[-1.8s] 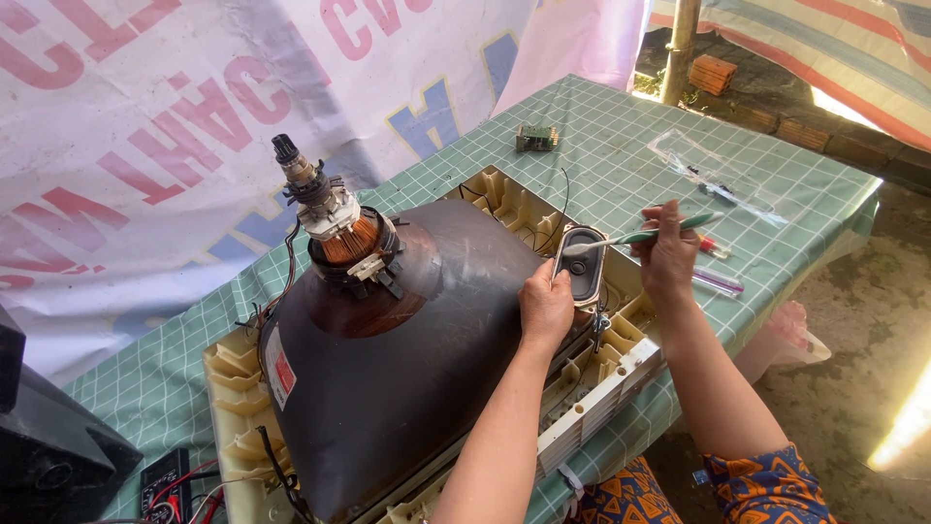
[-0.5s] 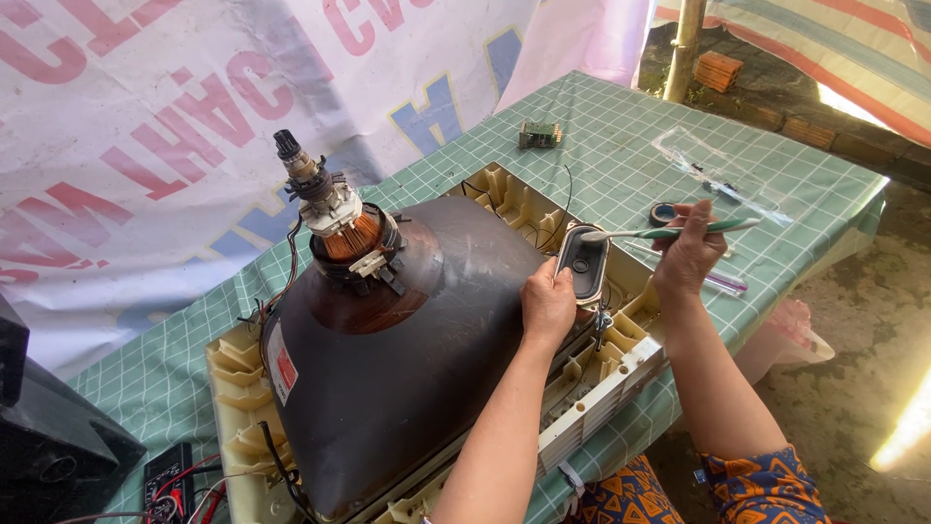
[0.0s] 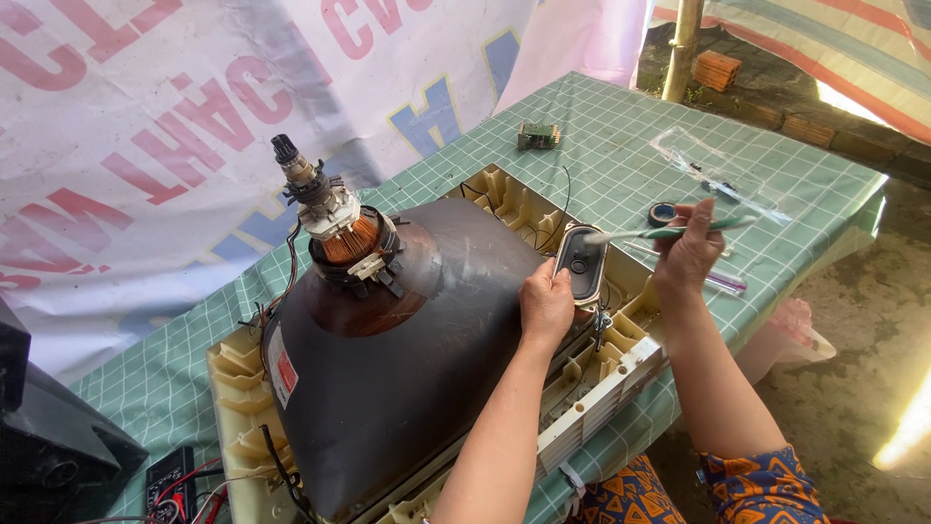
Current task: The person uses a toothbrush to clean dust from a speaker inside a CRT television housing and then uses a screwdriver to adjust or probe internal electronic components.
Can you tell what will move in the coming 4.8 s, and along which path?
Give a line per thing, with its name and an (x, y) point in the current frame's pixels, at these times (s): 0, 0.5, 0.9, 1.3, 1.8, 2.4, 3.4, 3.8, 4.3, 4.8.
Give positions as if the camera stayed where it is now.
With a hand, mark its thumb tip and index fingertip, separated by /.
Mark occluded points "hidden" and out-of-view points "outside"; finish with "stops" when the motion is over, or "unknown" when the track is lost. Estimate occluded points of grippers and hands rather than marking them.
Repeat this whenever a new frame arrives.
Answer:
small oval speaker: (582, 263) (581, 264) (580, 264) (579, 264) (580, 264) (580, 265) (584, 268) (581, 268) (628, 262) (642, 278)
green and white toothbrush: (671, 230) (651, 231) (648, 235) (654, 231) (669, 227) (658, 228) (679, 234) (689, 250) (693, 287) (701, 282)
left hand: (565, 273)/(562, 261) (567, 272)/(562, 260) (564, 272)/(563, 260) (563, 272)/(564, 260) (564, 272)/(566, 260) (563, 273)/(565, 261) (564, 272)/(563, 262) (563, 274)/(566, 262) (600, 270)/(606, 251) (617, 284)/(623, 261)
right hand: (709, 203)/(674, 212) (691, 201)/(659, 210) (687, 200)/(656, 211) (682, 199)/(663, 207) (705, 202)/(686, 201) (695, 202)/(675, 203) (718, 209)/(695, 208) (721, 230)/(698, 232) (674, 264)/(665, 248) (668, 263)/(666, 254)

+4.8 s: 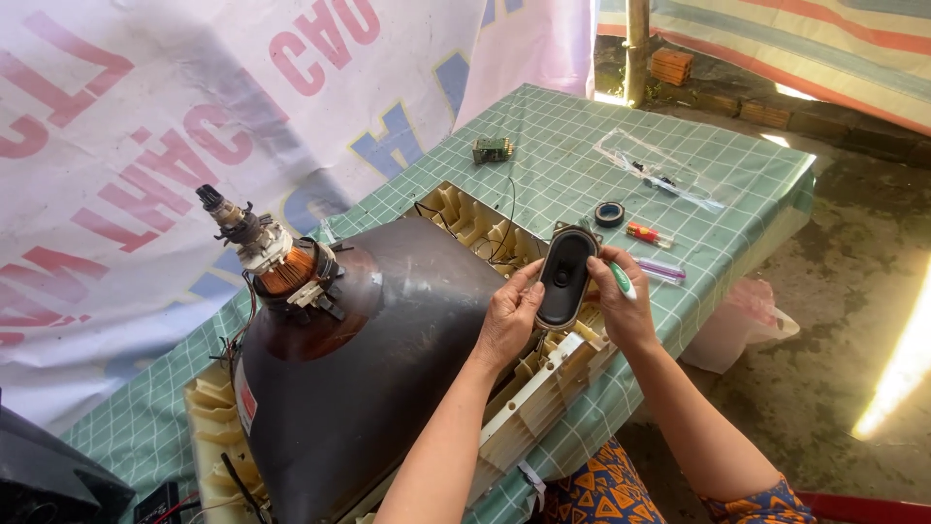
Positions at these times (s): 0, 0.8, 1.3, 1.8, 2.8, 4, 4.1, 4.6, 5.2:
small oval speaker: (564, 275) (511, 288) (503, 274) (499, 276) (493, 272) (510, 273) (512, 271) (508, 276) (515, 284)
green and white toothbrush: (617, 274) (565, 245) (591, 253) (605, 260) (630, 269) (619, 267) (625, 259) (611, 269) (592, 254)
left hand: (540, 283)/(546, 261) (482, 257)/(490, 254) (468, 255)/(473, 256) (458, 255)/(470, 257) (454, 258)/(470, 265) (462, 258)/(479, 271) stops
right hand: (585, 259)/(585, 250) (552, 234)/(535, 232) (614, 241)/(587, 249) (606, 253)/(601, 253) (630, 265)/(622, 264) (623, 265)/(619, 258) (630, 261)/(626, 255) (619, 267)/(613, 261) (594, 255)/(591, 246)

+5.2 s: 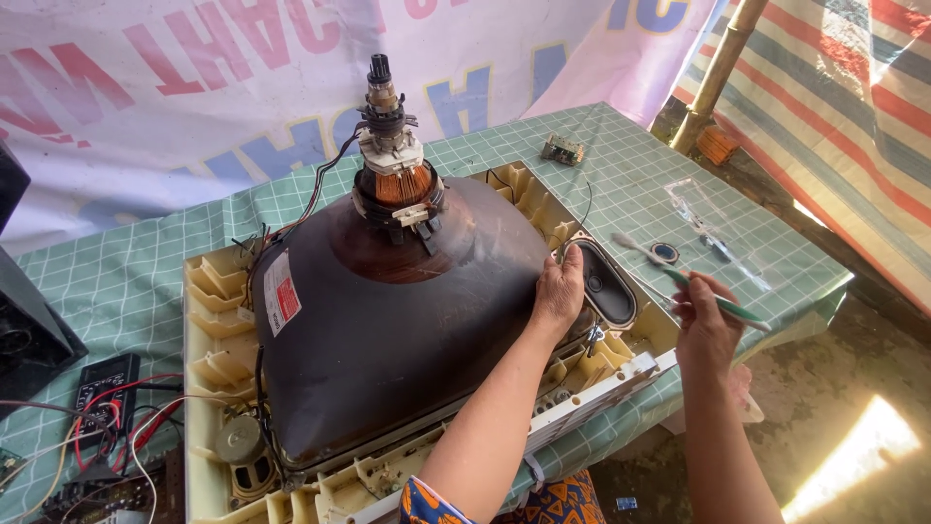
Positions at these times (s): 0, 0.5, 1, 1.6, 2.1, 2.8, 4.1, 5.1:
green and white toothbrush: (691, 284) (687, 274) (674, 287) (700, 291) (668, 300) (672, 309) (709, 326) (704, 317)
left hand: (571, 244)/(564, 264) (588, 266)/(573, 273) (590, 267)/(576, 274) (592, 267)/(578, 274) (579, 247)/(573, 265) (569, 239)/(570, 259) stops
right hand: (693, 285)/(694, 276) (692, 277)/(691, 267) (676, 286)/(676, 276) (700, 292)/(702, 284) (677, 303)/(674, 291) (683, 313)/(675, 305) (717, 327)/(710, 320) (714, 319)/(709, 309)

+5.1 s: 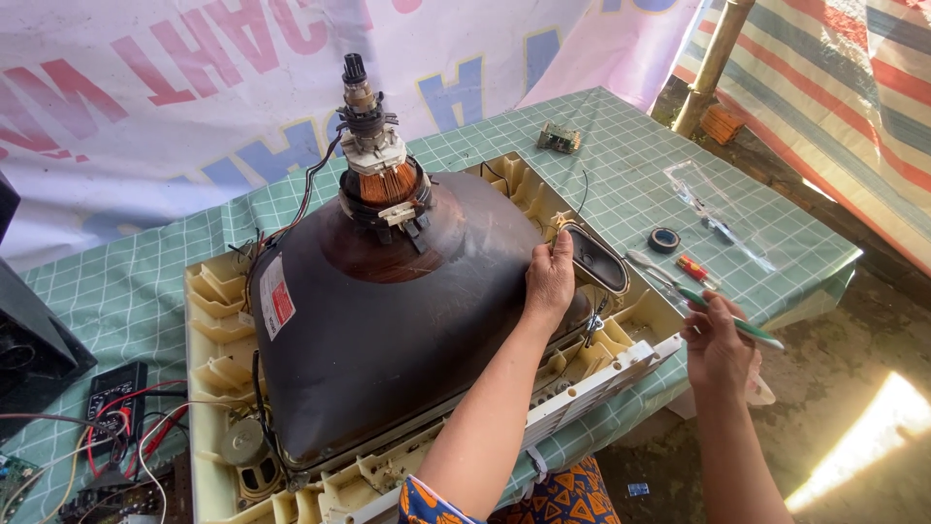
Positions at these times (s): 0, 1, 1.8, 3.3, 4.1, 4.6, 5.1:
small oval speaker: (594, 258) (599, 261) (617, 258) (643, 241) (692, 219) (645, 254) (626, 267)
green and white toothbrush: (704, 301) (661, 290) (696, 288) (667, 280) stops
left hand: (564, 231)/(562, 250) (572, 232)/(566, 252) (571, 236)/(567, 254) (583, 234)/(584, 253) (600, 285)/(597, 259) (596, 260)/(595, 262) (586, 267)/(592, 235)
right hand: (713, 303)/(708, 293) (669, 292)/(670, 280) (690, 291)/(688, 278) (613, 278)/(615, 260) (689, 242)/(673, 235) (631, 264)/(627, 264) (609, 276)/(608, 274)

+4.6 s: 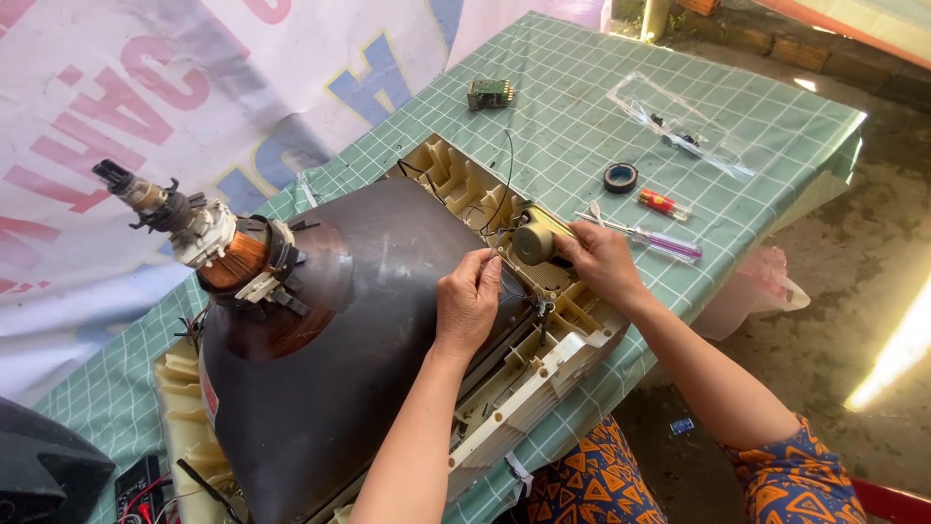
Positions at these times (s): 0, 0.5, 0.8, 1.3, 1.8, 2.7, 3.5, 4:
small oval speaker: (543, 240) (536, 254) (530, 255) (526, 256) (510, 256) (519, 253) (519, 259) (522, 272)
left hand: (497, 259)/(501, 259) (491, 269)/(487, 232) (497, 271)/(491, 233) (494, 273)/(486, 234) (495, 273)/(489, 236) (492, 272)/(489, 237) (498, 276)/(497, 241) (493, 278)/(485, 237)
right hand: (558, 237)/(558, 236) (545, 253)/(547, 248) (546, 250)/(540, 234) (542, 274)/(542, 247) (520, 272)/(518, 243) (524, 260)/(523, 238) (526, 267)/(529, 245) (532, 214)/(535, 206)

